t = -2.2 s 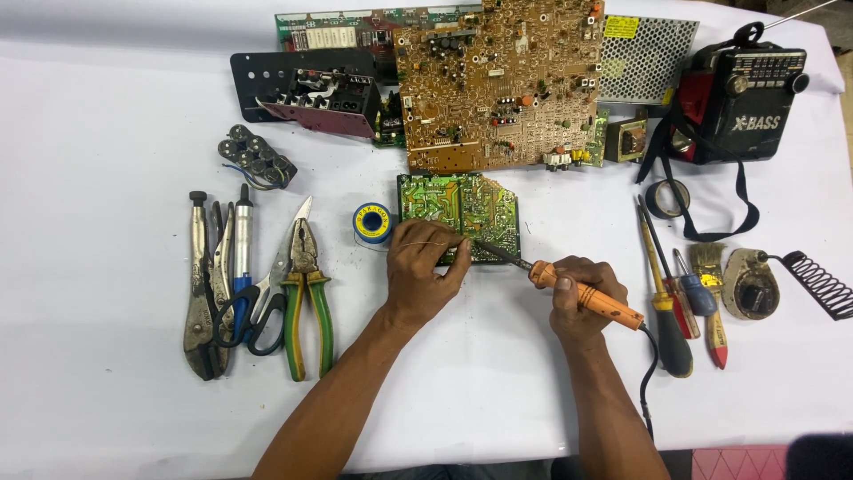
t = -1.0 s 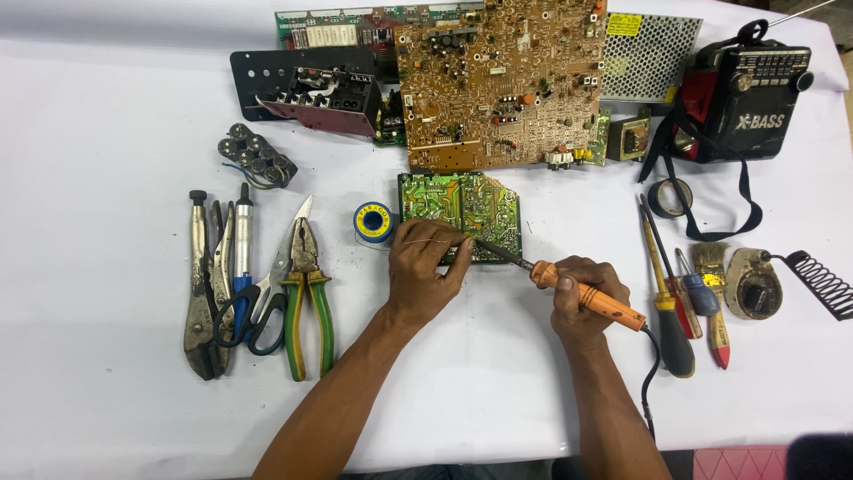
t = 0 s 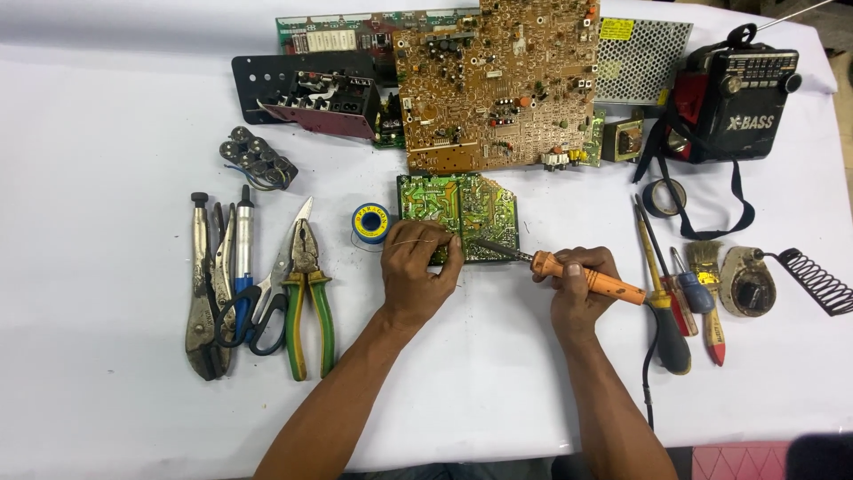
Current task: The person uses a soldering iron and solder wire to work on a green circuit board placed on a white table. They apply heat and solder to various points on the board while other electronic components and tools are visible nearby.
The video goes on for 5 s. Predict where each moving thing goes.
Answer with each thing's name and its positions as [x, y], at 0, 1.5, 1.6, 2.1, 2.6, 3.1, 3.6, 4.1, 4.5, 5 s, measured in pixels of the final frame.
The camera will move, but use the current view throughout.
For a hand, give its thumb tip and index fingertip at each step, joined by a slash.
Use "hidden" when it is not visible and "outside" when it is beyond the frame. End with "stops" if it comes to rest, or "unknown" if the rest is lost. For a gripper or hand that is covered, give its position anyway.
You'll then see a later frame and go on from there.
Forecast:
right hand: [567, 262]/[566, 265] [562, 263]/[555, 265] [560, 262]/[553, 265] [561, 263]/[554, 265] [563, 262]/[556, 266] [563, 263]/[553, 265] [558, 263]/[553, 267] [556, 263]/[552, 266] [552, 264]/[548, 269] [549, 265]/[548, 270]

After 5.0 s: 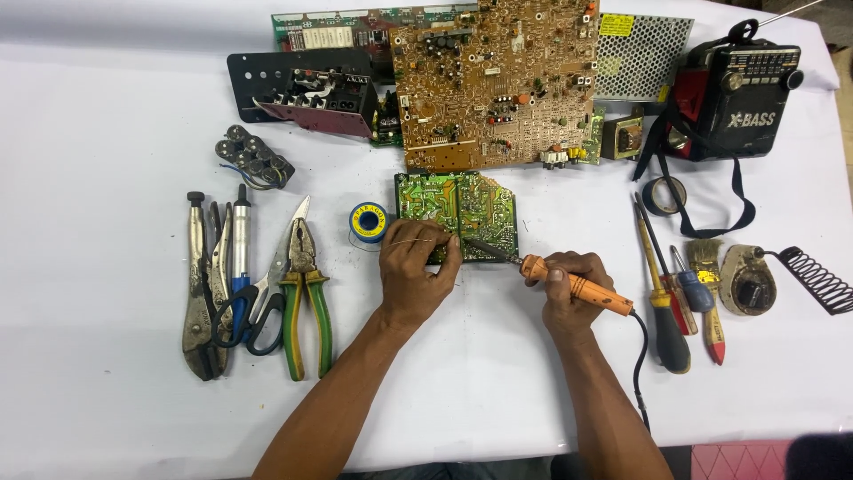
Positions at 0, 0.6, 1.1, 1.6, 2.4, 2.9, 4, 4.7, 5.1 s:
orange-handled soldering iron: [544, 272] [543, 273] [543, 273] [541, 273] [541, 273] [542, 273] [541, 275] [495, 240] [488, 238]
right hand: [548, 264]/[547, 269] [545, 267]/[546, 273] [545, 267]/[547, 273] [545, 267]/[547, 273] [543, 266]/[545, 272] [543, 268]/[546, 274] [543, 266]/[546, 274] [478, 246]/[478, 245] [471, 244]/[468, 245]

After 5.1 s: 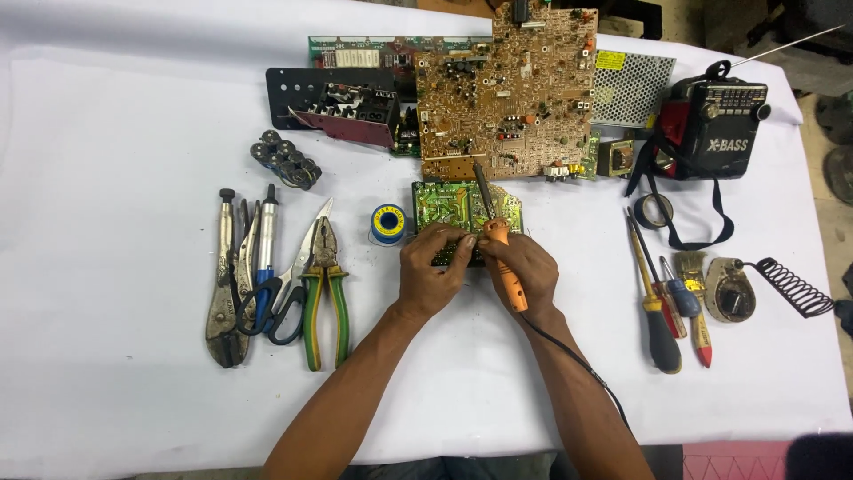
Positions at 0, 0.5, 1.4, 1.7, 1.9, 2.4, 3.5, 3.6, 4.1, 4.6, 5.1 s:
orange-handled soldering iron: [498, 240] [512, 230] [530, 244] [529, 247] stops
thin strand of solder wire: [435, 237] [436, 235] [413, 230] stops
left hand: [471, 234]/[470, 238] [467, 232]/[467, 238] [437, 217]/[437, 214] [434, 218]/[435, 214] [434, 217]/[437, 213] stops
right hand: [482, 245]/[481, 245] [492, 234]/[489, 239] [534, 261]/[528, 235] [531, 255]/[528, 243] stops

